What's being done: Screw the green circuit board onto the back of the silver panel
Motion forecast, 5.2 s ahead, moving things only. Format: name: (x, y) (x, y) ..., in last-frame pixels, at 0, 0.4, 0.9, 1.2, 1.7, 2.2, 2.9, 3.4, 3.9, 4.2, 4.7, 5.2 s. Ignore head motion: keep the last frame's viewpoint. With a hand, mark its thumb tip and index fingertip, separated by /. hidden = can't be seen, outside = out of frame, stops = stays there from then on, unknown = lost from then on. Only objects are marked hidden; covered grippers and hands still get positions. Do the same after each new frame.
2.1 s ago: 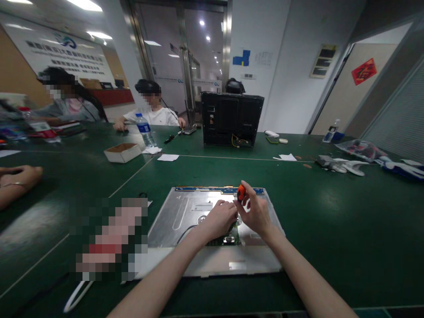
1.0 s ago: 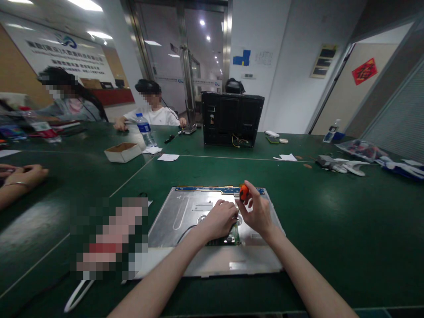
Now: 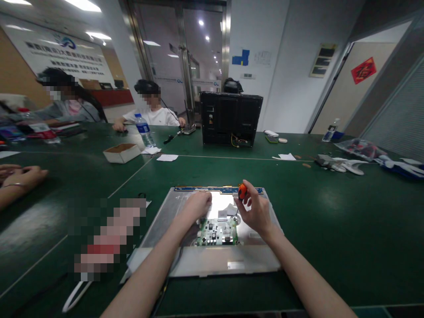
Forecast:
orange-handled screwdriver: (242, 193) (246, 192) (253, 201) (250, 203) (251, 203) (251, 203) (251, 203) (248, 210) (245, 214) (244, 214) stops
left hand: (206, 203)/(210, 206) (224, 216)/(228, 220) (233, 237)/(235, 243) (233, 240)/(236, 244) (234, 239)/(236, 244) (234, 241)/(236, 244) (233, 241)/(236, 245) (233, 242)/(235, 245) (233, 243)/(238, 242) stops
right hand: (238, 198)/(243, 183) (241, 197)/(249, 177) (247, 204)/(256, 185) (244, 206)/(252, 187) (245, 207)/(253, 187) (245, 208)/(254, 188) (245, 208)/(254, 188) (243, 216)/(249, 196) (240, 219)/(245, 201) (239, 220)/(245, 201) (238, 222)/(239, 201) (240, 222)/(240, 202)

